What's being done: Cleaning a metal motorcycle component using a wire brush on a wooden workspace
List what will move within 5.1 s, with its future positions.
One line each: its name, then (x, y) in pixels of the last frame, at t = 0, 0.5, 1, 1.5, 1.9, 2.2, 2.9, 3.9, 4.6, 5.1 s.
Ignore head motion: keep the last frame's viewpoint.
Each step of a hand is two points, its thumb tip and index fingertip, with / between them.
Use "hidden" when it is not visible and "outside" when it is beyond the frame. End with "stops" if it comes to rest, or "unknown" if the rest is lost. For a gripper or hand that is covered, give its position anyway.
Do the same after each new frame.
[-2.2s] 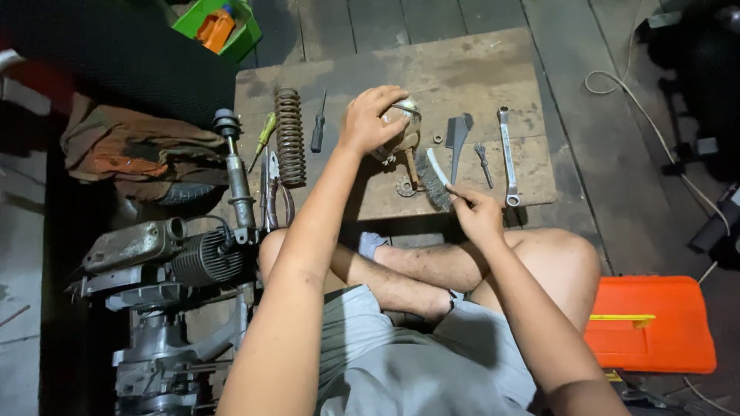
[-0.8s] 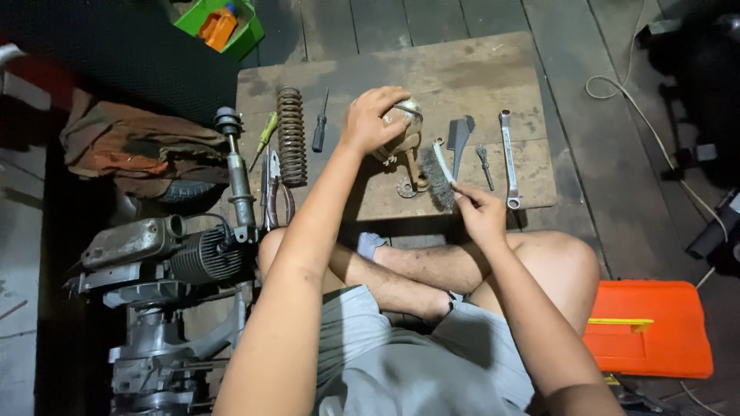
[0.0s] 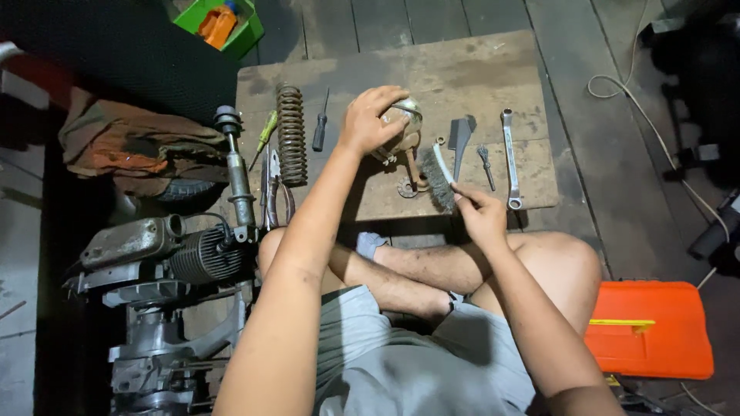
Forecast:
right hand: (453, 197)/(454, 188) (453, 202)/(451, 193) (452, 203)/(450, 195) (456, 198)/(455, 190) (457, 201)/(455, 191) (458, 199)/(456, 190) (457, 204)/(455, 198) (453, 205)/(452, 199) (456, 206)/(452, 198) (467, 188)/(467, 182)

